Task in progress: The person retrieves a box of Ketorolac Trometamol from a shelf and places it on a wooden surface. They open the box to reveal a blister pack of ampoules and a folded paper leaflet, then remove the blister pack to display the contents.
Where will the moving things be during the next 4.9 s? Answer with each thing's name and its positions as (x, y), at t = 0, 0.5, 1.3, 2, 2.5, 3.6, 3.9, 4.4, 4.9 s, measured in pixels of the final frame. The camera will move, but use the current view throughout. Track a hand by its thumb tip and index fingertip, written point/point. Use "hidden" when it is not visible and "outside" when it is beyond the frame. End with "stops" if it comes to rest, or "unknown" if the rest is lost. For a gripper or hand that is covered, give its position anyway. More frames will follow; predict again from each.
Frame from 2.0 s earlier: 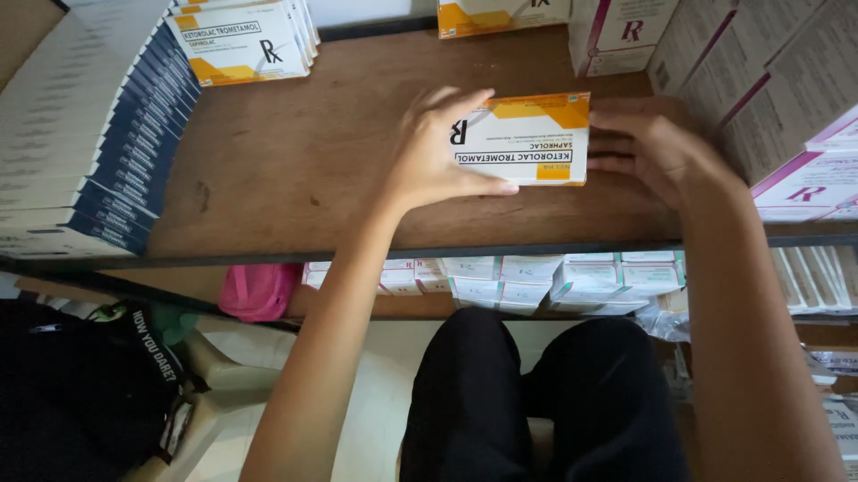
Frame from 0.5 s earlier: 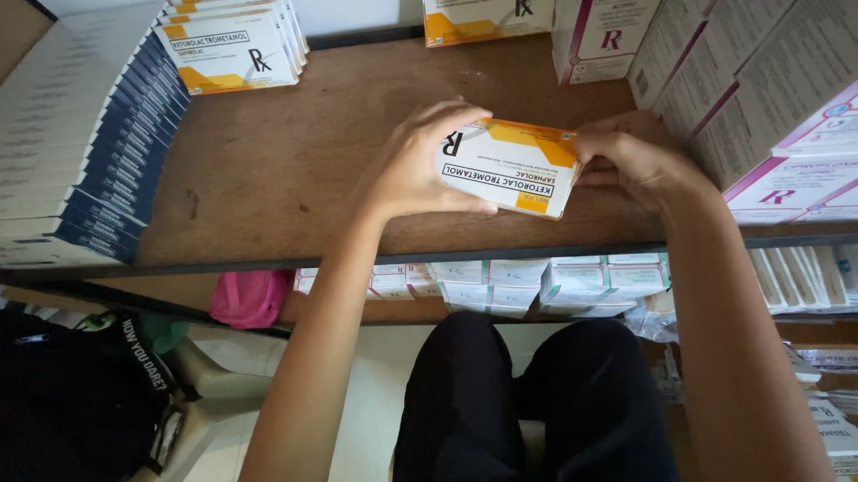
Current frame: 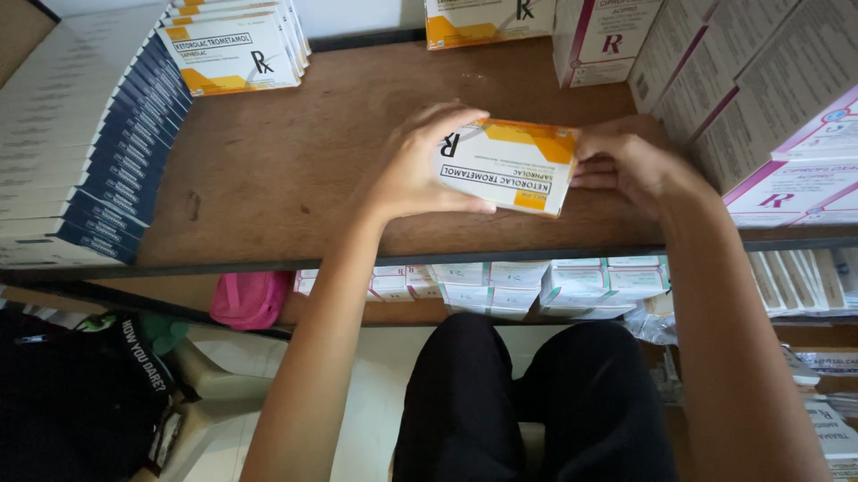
white and orange Ketorolac box: (507, 166) (500, 162) (505, 169) (500, 167) (498, 164) (496, 161) (494, 160) stops
right hand: (576, 146)/(571, 150) (574, 134)/(565, 141) (576, 152)/(565, 156) (574, 143)/(562, 147) (572, 147)/(558, 151) (579, 132)/(553, 143) (557, 164)/(540, 141) (563, 164)/(543, 144) (561, 163)/(548, 141)

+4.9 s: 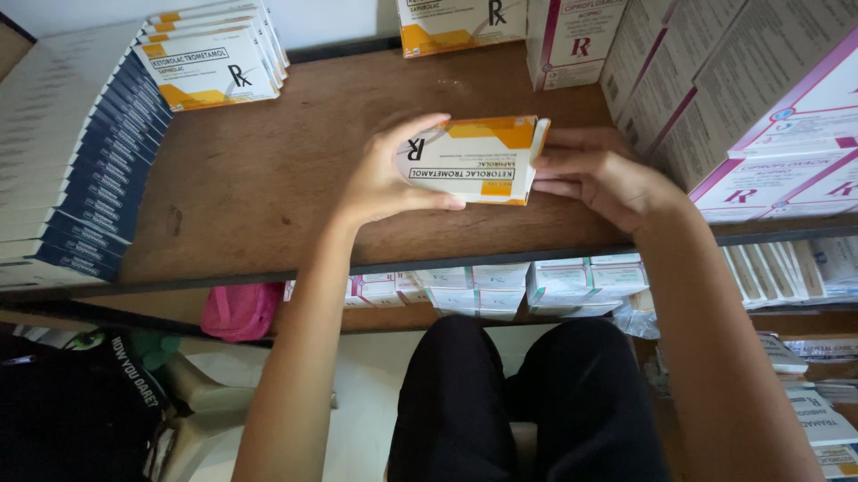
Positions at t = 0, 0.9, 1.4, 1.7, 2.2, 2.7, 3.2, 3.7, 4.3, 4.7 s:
right hand: (535, 164)/(524, 143) (538, 165)/(528, 135) (532, 170)/(526, 152) (539, 173)/(520, 155) (539, 173)/(525, 166) (541, 166)/(523, 157) (534, 182)/(525, 170) (542, 174)/(528, 178) (542, 177)/(521, 177) (536, 179)/(520, 172)

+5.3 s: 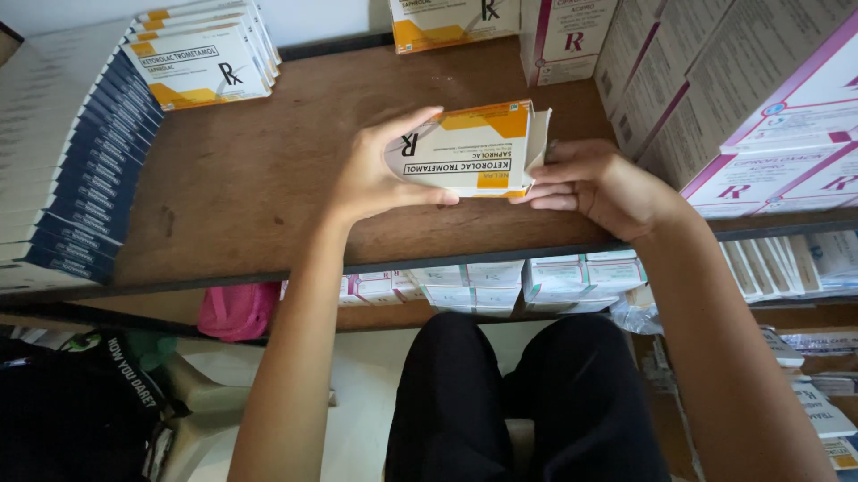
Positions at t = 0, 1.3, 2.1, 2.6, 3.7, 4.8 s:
white and orange Ketorolac box: (461, 150) (457, 173) (456, 181) (457, 178) (456, 168) (459, 164)
left hand: (449, 205)/(439, 110) (442, 213)/(440, 131) (439, 223)/(447, 143) (439, 221)/(444, 138) (444, 210)/(438, 130) (451, 207)/(435, 120)
right hand: (538, 168)/(521, 171) (527, 223)/(522, 187) (519, 242)/(519, 206) (512, 235)/(522, 195) (538, 202)/(532, 190) (528, 174)/(539, 166)

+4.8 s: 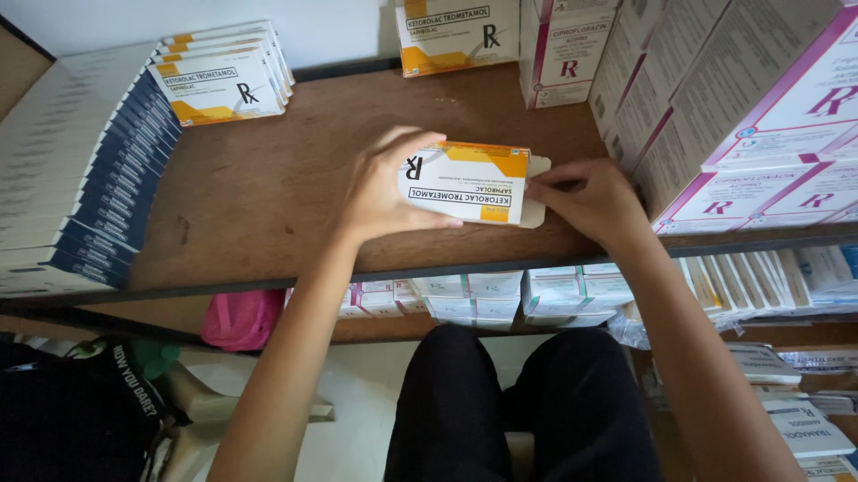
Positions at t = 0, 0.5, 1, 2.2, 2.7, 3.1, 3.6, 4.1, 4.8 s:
white and orange Ketorolac box: (464, 181) (467, 181) (477, 178) (471, 177) (452, 176) (443, 169) (456, 163) (465, 185) (450, 186)
left hand: (456, 221)/(441, 139) (459, 222)/(443, 137) (466, 217)/(448, 139) (450, 216)/(444, 169) (434, 196)/(430, 164) (412, 156)/(405, 147) (411, 140)/(402, 112) (448, 208)/(433, 160) (432, 232)/(431, 159)
right hand: (529, 191)/(539, 183) (537, 193)/(532, 188) (546, 188)/(541, 186) (556, 171)/(550, 178) (549, 193)/(545, 167) (525, 203)/(516, 177) (540, 167)/(531, 165) (543, 170)/(540, 173) (536, 176)/(532, 180)

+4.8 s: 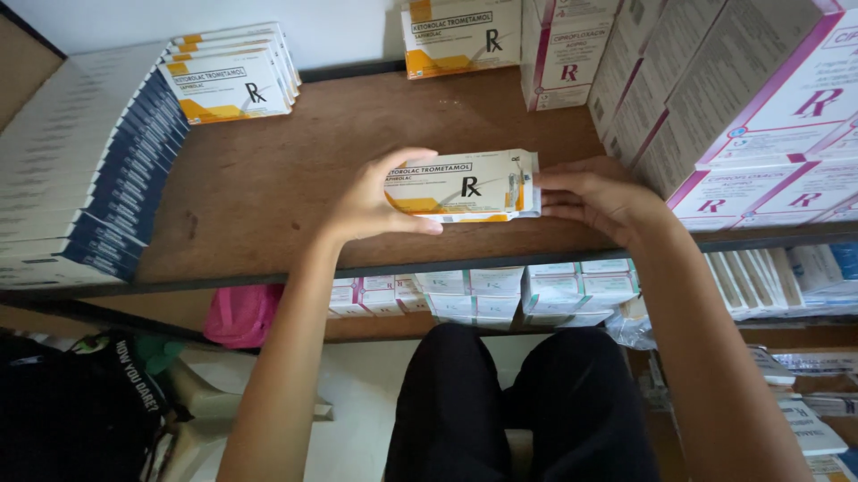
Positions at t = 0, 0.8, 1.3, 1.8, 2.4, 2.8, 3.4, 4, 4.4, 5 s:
white and orange Ketorolac box: (454, 186) (454, 183) (454, 179) (451, 181) (444, 188) (407, 197) (373, 198) (352, 202) (385, 209) (479, 216)
folded white paper leaflet: hidden (532, 189) (532, 185) (539, 183) (541, 188) (522, 195) (522, 194) (535, 186) (540, 181) (543, 166)
clear blister pack of ampoules: hidden hidden hidden hidden hidden hidden (462, 194) (464, 179) (470, 171) (474, 156)
left hand: (437, 231)/(437, 159) (431, 216)/(436, 157) (428, 208)/(435, 157) (425, 215)/(436, 159) (423, 229)/(428, 161) (388, 238)/(392, 170) (357, 243)/(358, 171) (342, 246)/(339, 176) (369, 251)/(372, 176) (465, 244)/(448, 170)
right hand: (540, 177)/(536, 182) (539, 169)/(534, 164) (539, 169)/(539, 179) (549, 167)/(536, 163) (537, 182)/(541, 159) (536, 189)/(539, 166) (537, 188)/(542, 164) (557, 186)/(560, 160) (564, 178)/(567, 151) (568, 162)/(572, 142)

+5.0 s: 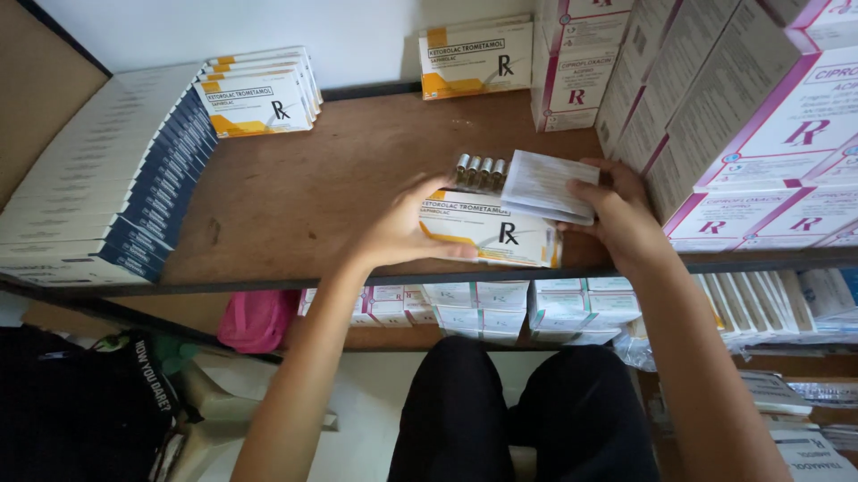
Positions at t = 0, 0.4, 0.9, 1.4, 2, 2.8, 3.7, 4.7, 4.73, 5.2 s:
folded white paper leaflet: (551, 186) (546, 185) (543, 180) (539, 179) (536, 189) (534, 206) (525, 227) stops
clear blister pack of ampoules: (484, 174) (479, 172) (478, 165) (477, 166) (464, 166) (444, 168) (507, 223) (515, 189) stops
left hand: (472, 258)/(459, 186) (462, 190)/(443, 144) (458, 164)/(467, 159) (455, 175)/(462, 176) (424, 169)/(428, 168) (398, 160)/(410, 159) (503, 171)/(502, 184) (440, 145)/(476, 163) (438, 150)/(470, 166) (454, 208)/(453, 176)
right hand: (574, 183)/(579, 164) (571, 184)/(573, 164) (569, 182)/(570, 162) (566, 181)/(572, 162) (565, 190)/(565, 165) (551, 204)/(558, 172) (570, 195)/(551, 176) (595, 173)/(582, 168) stops

